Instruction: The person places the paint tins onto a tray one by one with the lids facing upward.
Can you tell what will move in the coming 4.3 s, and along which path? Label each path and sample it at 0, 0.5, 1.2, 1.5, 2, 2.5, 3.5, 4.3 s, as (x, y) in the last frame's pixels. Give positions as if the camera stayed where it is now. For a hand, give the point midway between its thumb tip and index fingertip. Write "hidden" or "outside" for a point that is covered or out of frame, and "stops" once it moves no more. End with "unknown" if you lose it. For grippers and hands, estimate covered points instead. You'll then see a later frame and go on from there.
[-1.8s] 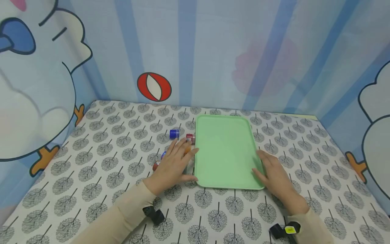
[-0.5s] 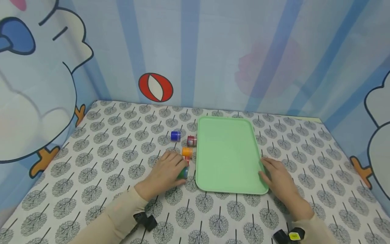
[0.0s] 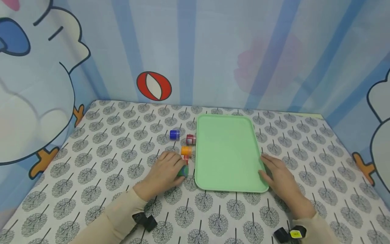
green paint tin: (183, 171) (186, 170) (191, 166) (195, 167) (201, 168) (205, 170) (215, 174) (221, 176)
left hand: (186, 166) (187, 165) (192, 162) (196, 163) (202, 164) (205, 166) (214, 171) (220, 173)

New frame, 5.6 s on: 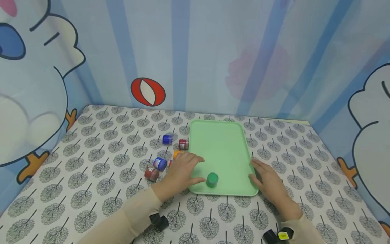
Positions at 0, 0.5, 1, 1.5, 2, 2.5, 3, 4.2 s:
bright red paint tin: hidden hidden (177, 166) (178, 166) (177, 165) (181, 165) (191, 165) (204, 164)
left hand: (204, 166) (191, 164) (182, 164) (181, 163) (177, 161) (184, 161) (192, 161) (204, 162)

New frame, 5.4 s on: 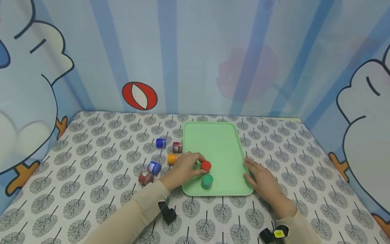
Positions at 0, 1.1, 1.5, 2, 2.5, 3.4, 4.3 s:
left hand: (205, 164) (202, 162) (197, 162) (190, 160) (184, 156) (179, 155) (177, 155)

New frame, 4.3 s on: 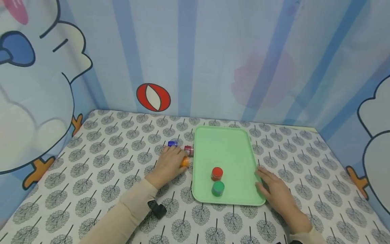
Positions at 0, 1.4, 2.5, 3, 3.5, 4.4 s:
orange paint tin: (185, 162) (205, 159) (212, 160) stops
left hand: (188, 158) (205, 157) (212, 157) stops

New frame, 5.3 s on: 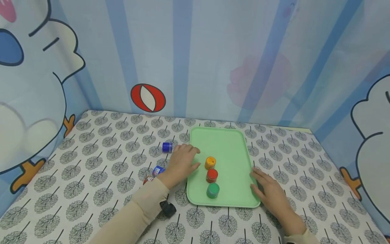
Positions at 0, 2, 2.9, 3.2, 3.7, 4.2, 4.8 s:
dark red paint tin: hidden (186, 152) (187, 151) (187, 148) (193, 149) (197, 151) (199, 153)
left hand: (199, 155) (186, 150) (186, 148) (187, 146) (194, 148) (197, 151) (200, 151)

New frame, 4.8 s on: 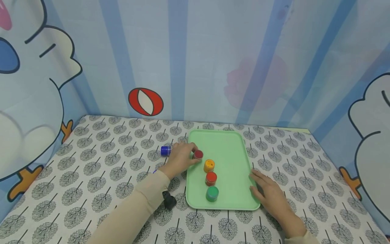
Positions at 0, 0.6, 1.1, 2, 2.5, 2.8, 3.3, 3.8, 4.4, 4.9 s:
left hand: (198, 154) (199, 154) (198, 153) (187, 148) (178, 148) (173, 147) stops

